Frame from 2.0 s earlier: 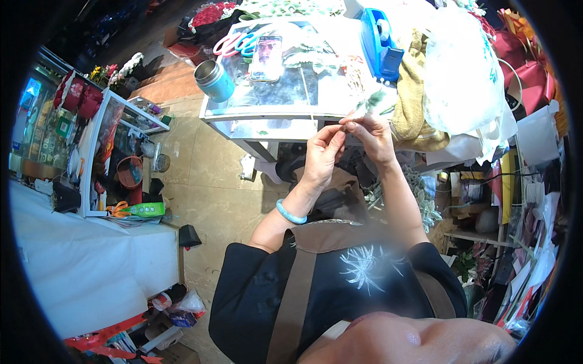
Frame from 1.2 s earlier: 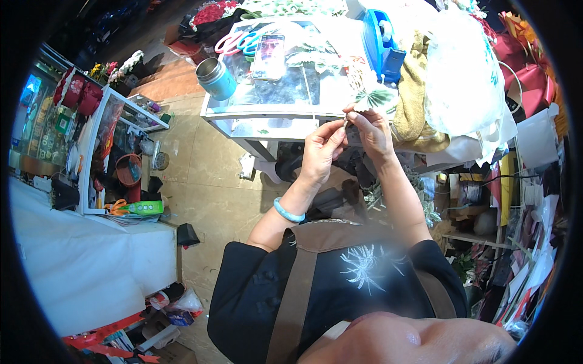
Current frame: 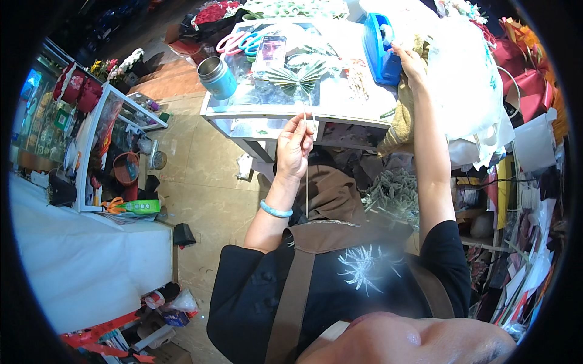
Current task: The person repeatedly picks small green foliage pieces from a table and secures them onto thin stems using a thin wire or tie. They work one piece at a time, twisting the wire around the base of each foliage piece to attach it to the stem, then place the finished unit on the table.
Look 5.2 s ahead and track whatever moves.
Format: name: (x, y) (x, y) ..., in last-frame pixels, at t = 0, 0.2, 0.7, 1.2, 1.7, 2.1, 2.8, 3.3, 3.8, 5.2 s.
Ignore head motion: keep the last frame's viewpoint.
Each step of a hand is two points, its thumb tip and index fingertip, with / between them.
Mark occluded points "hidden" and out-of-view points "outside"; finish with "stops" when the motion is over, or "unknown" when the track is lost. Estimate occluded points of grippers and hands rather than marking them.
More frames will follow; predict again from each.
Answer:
pleated green paper butterfly on a stick: (298, 82) (299, 81) (315, 81) (315, 82) (327, 83) (335, 84) (317, 86) (325, 85) (326, 88) (349, 88)
left hand: (301, 122)/(306, 113) (302, 121)/(308, 115) (315, 121)/(321, 114) (317, 122)/(321, 114) (321, 125)/(325, 116) (318, 122)/(325, 117) (316, 122)/(318, 121) (320, 124)/(325, 127) (322, 128)/(328, 141) (337, 137)/(341, 143)
right hand: (394, 46)/(388, 51) (398, 45)/(392, 48) (398, 72)/(393, 77) (365, 108)/(358, 107) (333, 127)/(332, 137) (330, 129)/(334, 137) (329, 129)/(327, 139) (330, 134)/(323, 123) (331, 137)/(325, 126) (344, 134)/(339, 131)

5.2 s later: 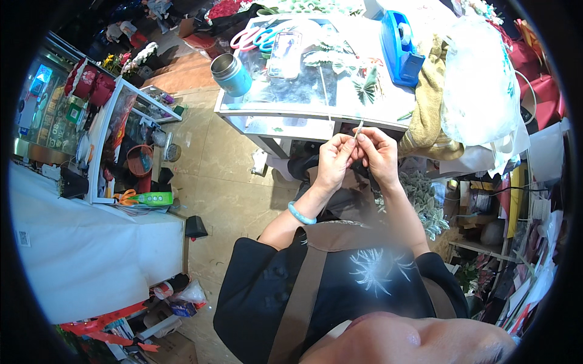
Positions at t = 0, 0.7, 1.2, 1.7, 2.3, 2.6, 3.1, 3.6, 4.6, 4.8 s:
pleated green paper butterfly on a stick: (366, 88) (393, 95) (392, 98) (394, 95) (389, 91) (400, 99) (392, 91) (393, 91) (339, 98) (339, 100)
left hand: (353, 139)/(357, 145) (361, 145)/(366, 153) (363, 147)/(367, 151) (362, 145)/(362, 147) (364, 142)/(365, 146) (366, 146)/(369, 152) (367, 145)/(370, 150) (360, 141)/(369, 154) (351, 129)/(355, 126) (350, 131)/(353, 126)
right hand: (361, 136)/(355, 132) (370, 139)/(365, 139) (368, 138)/(366, 139) (368, 137)/(366, 134) (371, 135)/(368, 132) (373, 137)/(371, 137) (372, 138)/(373, 140) (367, 142)/(364, 140) (353, 148)/(350, 153) (352, 149)/(349, 154)

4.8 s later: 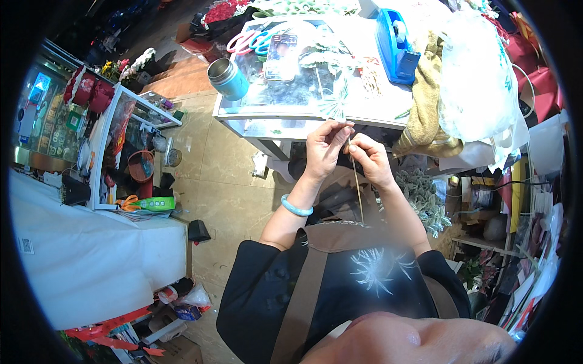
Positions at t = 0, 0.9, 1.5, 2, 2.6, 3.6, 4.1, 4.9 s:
pleated green paper butterfly on a stick: (335, 100) (315, 98) (321, 88) (334, 88) (344, 86) (355, 88) (483, 144) (475, 218)
left hand: (348, 131)/(350, 126) (324, 119)/(328, 115) (335, 128)/(340, 125) (354, 139)/(357, 135) (356, 139)/(361, 138) (356, 143)/(361, 140) (384, 197)/(385, 196) (356, 184)/(357, 186)
right hand: (350, 149)/(348, 154) (338, 149)/(336, 151) (352, 132)/(344, 128) (359, 117)/(348, 117) (359, 121)/(354, 125) (359, 127)/(354, 128) (458, 158)/(454, 156) (463, 222)/(463, 222)

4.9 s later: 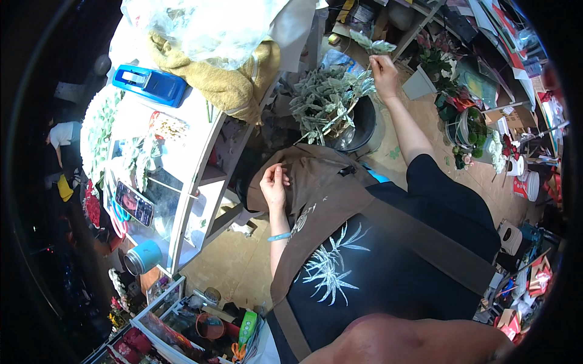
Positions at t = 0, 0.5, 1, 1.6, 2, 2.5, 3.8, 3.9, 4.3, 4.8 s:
pleated green paper butterfly on a stick: (373, 44) (370, 86) hidden hidden hidden hidden hidden hidden hidden hidden
pleated green paper butterfly on wire: hidden hidden hidden hidden hidden (149, 154) (154, 131) (153, 133) (153, 139) (168, 122)
left hand: (278, 167)/(282, 165) (279, 167)/(283, 165) (356, 153)/(358, 145) (398, 177)/(402, 167) (406, 155)/(407, 146) (398, 149)/(408, 136) (418, 148)/(423, 140) (406, 143)/(408, 136) (434, 162)/(443, 150) (237, 181)/(244, 168)
right hand: (371, 60)/(372, 59) (358, 115)/(360, 113) (346, 162)/(343, 159) (303, 152)/(298, 151) (231, 217)/(230, 211) (173, 150)/(167, 143) (173, 140)/(172, 137) (173, 141)/(172, 137) (173, 141)/(173, 138) (195, 132)/(195, 133)

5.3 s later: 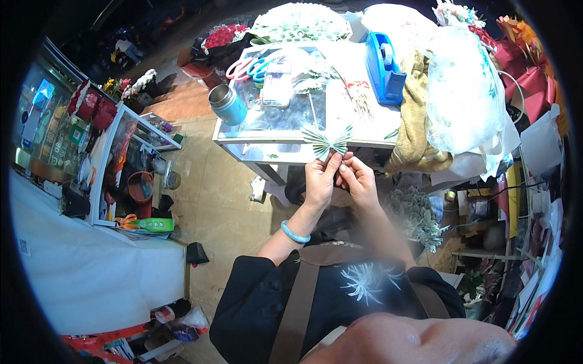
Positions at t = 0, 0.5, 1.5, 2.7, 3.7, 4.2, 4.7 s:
pleated green paper butterfly on wire: (329, 144) (323, 145) (300, 135) (324, 139) (317, 140) (299, 130) (307, 115)
left hand: (338, 155)/(346, 152) (331, 153)/(338, 152) (310, 142)/(318, 141) (317, 147)/(324, 147) (318, 146)/(322, 143) (301, 138)/(304, 139) (326, 157)/(329, 152)
right hand: (342, 166)/(338, 169) (331, 170)/(326, 176) (330, 192)/(325, 190) (338, 142)/(336, 141) (328, 152)/(330, 144) (317, 176)/(313, 173) (329, 160)/(324, 160)

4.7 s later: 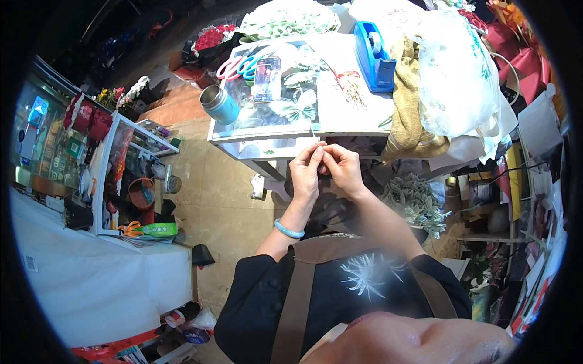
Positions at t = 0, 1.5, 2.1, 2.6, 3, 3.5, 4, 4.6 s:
pleated green paper butterfly on wire: (299, 108) (310, 108) (312, 107) (326, 96) (356, 98) (369, 103) (366, 109) (358, 103)
thin wooden stick: hidden hidden (416, 164) (363, 182) (352, 183) (349, 181) (354, 158) (348, 150)
left hand: (321, 149)/(324, 143) (323, 150)/(326, 146) (327, 150)/(329, 145) (337, 145)/(338, 138) (354, 150)/(355, 141) (355, 153)/(356, 148) (357, 150)/(360, 144) (347, 145)/(349, 140)
right hand: (324, 152)/(319, 152) (382, 127)/(381, 118) (474, 171)/(474, 165) (371, 149)/(373, 142) (355, 156)/(356, 154) (367, 149)/(364, 143) (360, 140)/(357, 141) (353, 129)/(347, 131)

